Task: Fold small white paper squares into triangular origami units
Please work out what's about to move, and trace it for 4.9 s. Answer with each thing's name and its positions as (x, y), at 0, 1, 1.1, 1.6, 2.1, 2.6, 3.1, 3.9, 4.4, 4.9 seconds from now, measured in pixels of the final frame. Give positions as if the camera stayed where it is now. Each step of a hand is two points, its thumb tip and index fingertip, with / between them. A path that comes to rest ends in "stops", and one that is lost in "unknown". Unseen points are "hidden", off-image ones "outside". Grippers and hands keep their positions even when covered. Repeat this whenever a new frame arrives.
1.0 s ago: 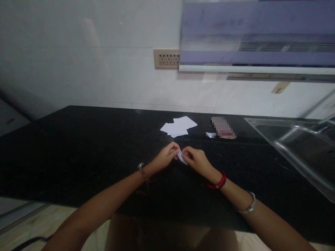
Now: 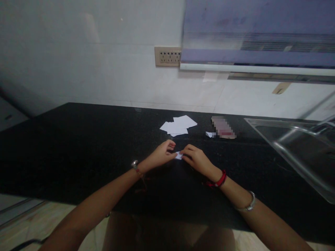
left hand: (176, 156)/(176, 147) (177, 159)/(174, 159) (176, 159)/(174, 159) (177, 158)/(175, 158) (177, 158)/(174, 158) (176, 158)/(177, 155) (178, 158)/(176, 158) stops

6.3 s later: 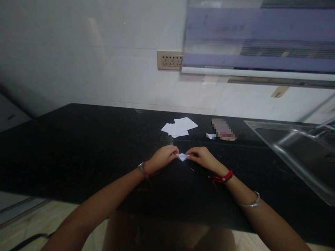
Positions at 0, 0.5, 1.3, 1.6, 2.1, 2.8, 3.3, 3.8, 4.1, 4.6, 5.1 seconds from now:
folded white paper triangle: (182, 157) (181, 154) (197, 147) (211, 144) (216, 143) stops
left hand: (178, 155)/(178, 155) (178, 154)/(177, 153) (187, 148)/(188, 144) (204, 144)/(203, 143) (210, 142)/(210, 142) (209, 143)/(209, 140) (178, 139)/(179, 138) (162, 136)/(165, 135) (161, 136)/(164, 137) (163, 138)/(165, 139) (164, 137)/(166, 136)
right hand: (188, 157)/(185, 156) (189, 154)/(185, 153) (203, 146)/(202, 147) (217, 143)/(215, 144) (221, 141)/(219, 142) (221, 141)/(218, 141) (209, 138)/(206, 138) (180, 133)/(180, 129) (180, 132)/(181, 133) (181, 132)/(181, 133) (188, 121)/(187, 118)

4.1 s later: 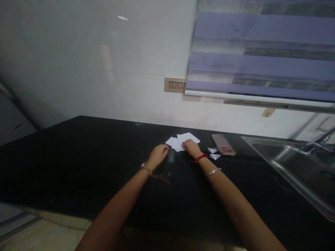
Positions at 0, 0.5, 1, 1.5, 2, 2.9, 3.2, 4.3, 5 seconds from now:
white paper square: (184, 139) (183, 139) (186, 137) (191, 167) (188, 167) (183, 170) stops
left hand: (167, 150)/(169, 150) (168, 151)/(170, 153) (170, 150)/(171, 149) (181, 165)/(182, 159) (180, 167)/(178, 166) (178, 167)/(183, 165) (179, 168)/(183, 165) (179, 171)/(184, 164) (178, 171)/(182, 167)
right hand: (184, 146)/(184, 147) (184, 146)/(184, 147) (191, 136)/(189, 133) (196, 155)/(194, 156) (196, 165)/(190, 161) (190, 175)/(184, 174) (189, 175)/(184, 174) (190, 175)/(186, 177) (195, 177)/(186, 177)

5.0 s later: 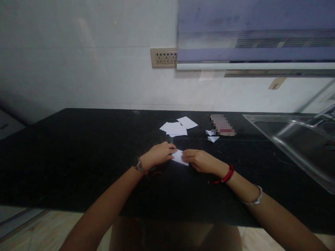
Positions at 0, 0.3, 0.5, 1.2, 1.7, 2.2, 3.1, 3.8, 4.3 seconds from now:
white paper square: (179, 157) (179, 157) (180, 157) (179, 158) (181, 157) (181, 157) (182, 156) (180, 155) (186, 151)
left hand: (173, 158)/(178, 153) (173, 158)/(177, 154) (172, 161)/(177, 154) (172, 158)/(175, 157) (173, 156)/(175, 156) (173, 154)/(178, 153) (173, 155)/(176, 154) (175, 159)/(173, 153) (177, 150)/(175, 150)
right hand: (191, 162)/(181, 163) (190, 162)/(181, 163) (189, 158)/(182, 158) (186, 159)/(181, 156) (188, 156)/(187, 156) (190, 155)/(183, 152) (188, 154)/(186, 151) (188, 153)/(187, 151) (190, 144)/(191, 139)

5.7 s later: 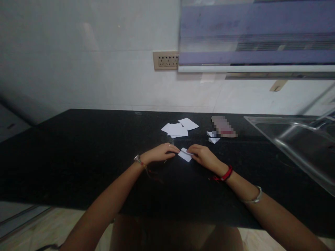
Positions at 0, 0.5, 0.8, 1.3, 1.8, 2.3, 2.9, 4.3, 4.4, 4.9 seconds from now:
white paper square: (185, 155) (186, 158) (181, 159) (181, 158) (178, 153) (183, 156) (180, 160) stops
left hand: (176, 155)/(182, 154) (182, 157)/(184, 154) (180, 153)/(180, 154) (179, 152)/(177, 155) (175, 149)/(173, 152) (179, 152)/(179, 152) (175, 154)/(176, 155) (177, 158)/(177, 157) stops
right hand: (191, 155)/(186, 154) (190, 155)/(186, 156) (188, 153)/(187, 155) (190, 150)/(188, 153) (188, 164)/(186, 167) (190, 154)/(186, 151) (187, 160)/(179, 158) (186, 162)/(179, 162) stops

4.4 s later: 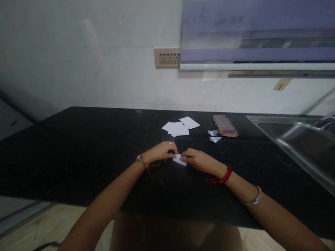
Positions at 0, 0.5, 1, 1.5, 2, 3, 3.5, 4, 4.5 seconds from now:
left hand: (178, 157)/(177, 156) (177, 157)/(179, 155) (173, 160)/(177, 158) (172, 156)/(177, 153) stops
right hand: (186, 161)/(179, 161) (187, 161)/(179, 160) (187, 161)/(180, 161) (189, 162)/(181, 162) (190, 162)/(180, 162) (189, 161)/(180, 161) (193, 161)/(186, 163) stops

